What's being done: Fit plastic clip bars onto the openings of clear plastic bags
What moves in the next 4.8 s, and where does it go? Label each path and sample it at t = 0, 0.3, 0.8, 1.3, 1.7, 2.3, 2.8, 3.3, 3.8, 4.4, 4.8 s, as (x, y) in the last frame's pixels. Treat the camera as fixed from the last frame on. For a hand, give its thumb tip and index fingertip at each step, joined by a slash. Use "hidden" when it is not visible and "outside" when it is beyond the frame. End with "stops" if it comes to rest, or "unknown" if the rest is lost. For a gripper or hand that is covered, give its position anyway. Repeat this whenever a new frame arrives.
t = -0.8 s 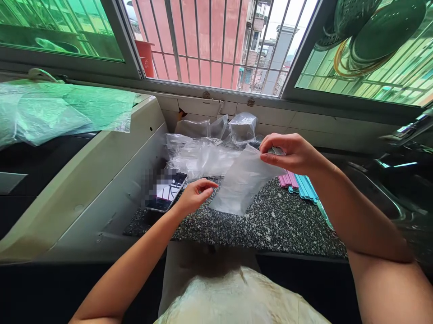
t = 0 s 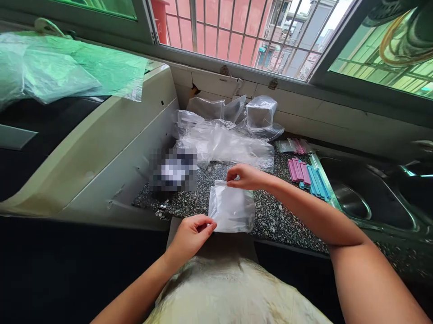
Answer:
small clear plastic bag: (231, 208) (225, 212) (224, 214) (224, 215) (223, 216) (221, 219) (228, 200) (244, 195) (244, 193) (245, 198) (244, 198)
left hand: (218, 224)/(217, 231) (211, 228)/(211, 233) (208, 228)/(208, 235) (205, 228)/(203, 233) (205, 231)/(202, 240) (200, 224)/(193, 231) (214, 184)/(209, 188) (245, 169)/(242, 173) (243, 170)/(237, 173) (244, 173)/(238, 177) (243, 173)/(237, 178)
right hand: (229, 184)/(228, 186) (221, 188)/(222, 190) (215, 189)/(217, 186) (218, 189)/(218, 191) (222, 191)/(223, 192) (212, 193)/(204, 190) (227, 187)/(227, 185) (246, 177)/(249, 180) (244, 176)/(246, 182) (244, 179)/(248, 185) (243, 180)/(247, 186)

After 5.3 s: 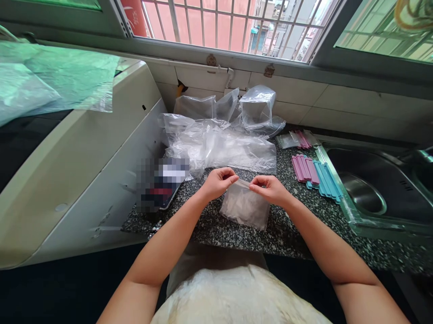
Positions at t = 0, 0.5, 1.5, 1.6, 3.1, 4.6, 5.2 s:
left hand: (239, 177)/(234, 182) (243, 180)/(238, 182) (241, 179)/(234, 184) (241, 179)/(234, 184) (242, 182)/(237, 186) (244, 186)/(242, 186) (242, 185)/(241, 189)

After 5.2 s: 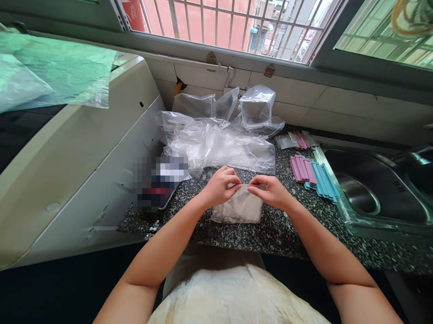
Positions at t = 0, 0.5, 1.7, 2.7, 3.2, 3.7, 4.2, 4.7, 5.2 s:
small clear plastic bag: (239, 205) (240, 201) (258, 182) (243, 194) (254, 178) (257, 175) (250, 177) (249, 168) (251, 174)
left hand: (241, 185)/(239, 189) (239, 182)/(237, 187) (238, 175)/(231, 178) (236, 177)/(230, 181) (229, 170)/(231, 173) (234, 173)/(233, 170) (226, 166)/(231, 165) (222, 162)/(227, 159) (231, 166)/(228, 171)
right hand: (248, 187)/(249, 190) (253, 183)/(257, 188) (278, 169)/(281, 173) (240, 174)/(242, 177) (263, 157)/(264, 160) (265, 156)/(265, 159) (265, 157)/(267, 159) (266, 158)/(269, 161) (265, 159)/(268, 162)

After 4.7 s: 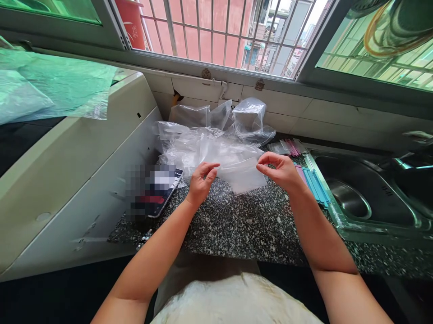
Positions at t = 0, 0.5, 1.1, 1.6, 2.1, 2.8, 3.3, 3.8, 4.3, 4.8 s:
small clear plastic bag: (242, 175) (243, 181) (236, 185) (237, 196) (239, 195) (237, 201) (236, 199) (237, 197) (240, 179) (234, 212)
left hand: (216, 169)/(220, 166) (224, 173)/(222, 178) (228, 179)/(227, 184) (231, 185)/(229, 188) (227, 180)/(226, 184) (231, 182)/(230, 185) (228, 180)/(228, 184) (227, 179)/(226, 182) (227, 173)/(226, 176) (224, 223)/(226, 227)
right hand: (257, 165)/(260, 168) (256, 166)/(259, 169) (244, 174)/(241, 158) (238, 180)/(238, 181) (241, 177)/(243, 182) (235, 181)/(237, 186) (244, 176)/(245, 179) (246, 172)/(247, 176) (260, 168)/(259, 173) (255, 223)/(255, 228)

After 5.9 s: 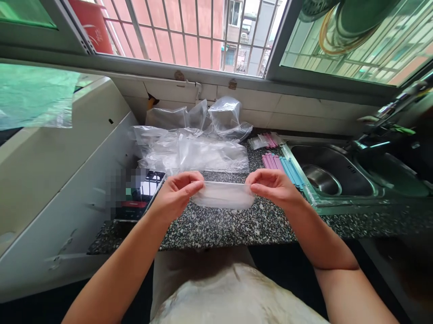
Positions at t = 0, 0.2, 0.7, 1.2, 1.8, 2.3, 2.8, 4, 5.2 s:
small clear plastic bag: (223, 194) (222, 201) (226, 191) (223, 193) (222, 194) (220, 195) (217, 195) (210, 195) (206, 199)
blue plastic clip bar: hidden hidden hidden hidden hidden (295, 172) hidden (219, 173) (217, 176)
left hand: (203, 184)/(201, 190) (212, 171)/(209, 175) (218, 176)/(214, 179) (217, 177)/(213, 181) (217, 178)/(212, 181) (214, 178)/(208, 183) (213, 177)/(209, 182) (208, 176)/(206, 177) (209, 176)/(204, 179)
right hand: (250, 187)/(249, 189) (245, 175)/(246, 176) (240, 172)/(241, 174) (246, 167)/(245, 168) (302, 174)/(301, 175) (298, 176)/(300, 178) unknown

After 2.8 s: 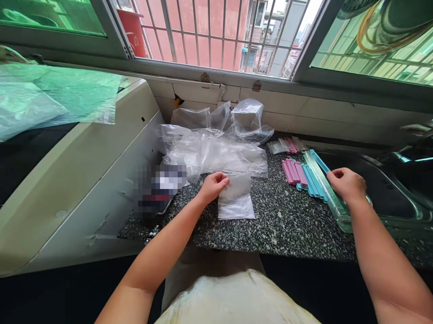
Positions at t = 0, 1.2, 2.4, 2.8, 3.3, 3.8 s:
small clear plastic bag: (235, 197) (230, 197) (225, 200) stops
left hand: (233, 179)/(228, 183) (228, 178)/(226, 178) (229, 177)/(224, 180) (228, 172)/(224, 181) stops

